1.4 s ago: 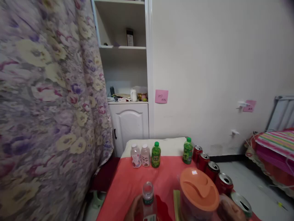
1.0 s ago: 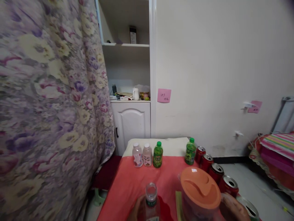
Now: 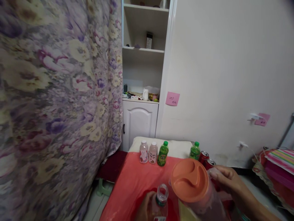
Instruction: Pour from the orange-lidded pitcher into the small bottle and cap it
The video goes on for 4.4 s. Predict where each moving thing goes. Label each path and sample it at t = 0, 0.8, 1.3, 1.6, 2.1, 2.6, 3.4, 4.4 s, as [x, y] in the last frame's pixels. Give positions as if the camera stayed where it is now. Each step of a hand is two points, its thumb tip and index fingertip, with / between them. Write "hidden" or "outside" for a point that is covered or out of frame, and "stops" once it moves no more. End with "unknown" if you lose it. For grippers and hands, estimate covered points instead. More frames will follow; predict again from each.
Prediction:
clear pitcher with orange lid: [195, 194] [200, 192] [202, 193] [202, 192] [202, 192] [204, 191] [206, 191] [207, 191]
right hand: [209, 170]/[218, 183] [196, 165]/[210, 173] [194, 165]/[207, 172] [193, 164]/[207, 171] [193, 162]/[208, 169] [194, 162]/[210, 169] stops

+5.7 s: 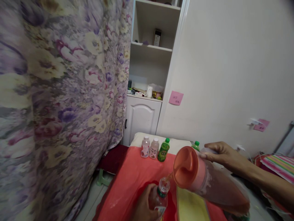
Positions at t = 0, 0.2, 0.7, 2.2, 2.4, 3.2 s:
clear pitcher with orange lid: [210, 181] [210, 181] [210, 182] [205, 184] [201, 188] [201, 188]
right hand: [199, 154]/[212, 161] [198, 154]/[211, 161] [198, 154]/[210, 161] [193, 156]/[207, 163] [195, 160]/[208, 169] [216, 168]/[220, 181]

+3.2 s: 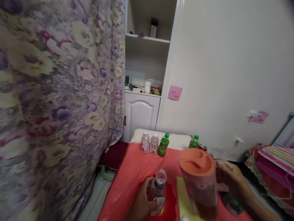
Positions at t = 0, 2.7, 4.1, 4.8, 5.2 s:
clear pitcher with orange lid: [200, 181] [209, 179] stops
small clear bottle with green and white label: [158, 193] [161, 196] [164, 200] stops
white bottle cap: [185, 219] hidden [170, 185] [169, 181] [170, 182]
left hand: [157, 206]/[157, 182] [163, 206]/[159, 182] [161, 216]/[165, 188] stops

